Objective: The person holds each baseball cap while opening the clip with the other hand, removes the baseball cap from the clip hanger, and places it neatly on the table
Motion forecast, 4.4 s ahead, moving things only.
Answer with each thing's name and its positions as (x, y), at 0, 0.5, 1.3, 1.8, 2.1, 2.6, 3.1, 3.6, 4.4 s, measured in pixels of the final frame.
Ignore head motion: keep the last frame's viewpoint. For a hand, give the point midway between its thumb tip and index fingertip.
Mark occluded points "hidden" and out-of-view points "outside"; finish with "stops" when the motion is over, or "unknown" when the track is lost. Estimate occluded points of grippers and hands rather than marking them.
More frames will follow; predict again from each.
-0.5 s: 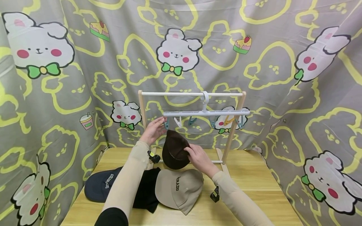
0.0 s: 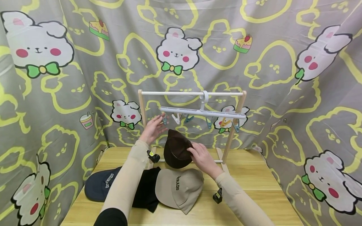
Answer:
brown baseball cap: (178, 150) (179, 150) (181, 149) (181, 150) (182, 150) (183, 151) (187, 153) (190, 156) (196, 163)
left hand: (163, 115) (161, 119) (158, 124) (155, 130) (152, 134) (147, 141) (143, 145) (140, 148) (138, 153)
right hand: (189, 152) (192, 152) (194, 153) (196, 154) (197, 155) (198, 158) (202, 161) (205, 166) (211, 175)

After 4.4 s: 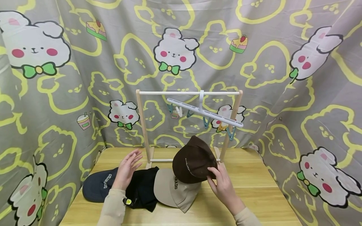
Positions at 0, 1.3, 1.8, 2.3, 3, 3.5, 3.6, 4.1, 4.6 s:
brown baseball cap: (194, 161) (203, 173) (205, 176) (206, 178) (206, 179) (206, 180) (206, 180) (206, 181) (206, 183)
left hand: (136, 152) (132, 158) (132, 160) (131, 163) (127, 167) (127, 167) (127, 167) (126, 164) (123, 159)
right hand: (209, 173) (217, 181) (220, 181) (223, 182) (224, 183) stops

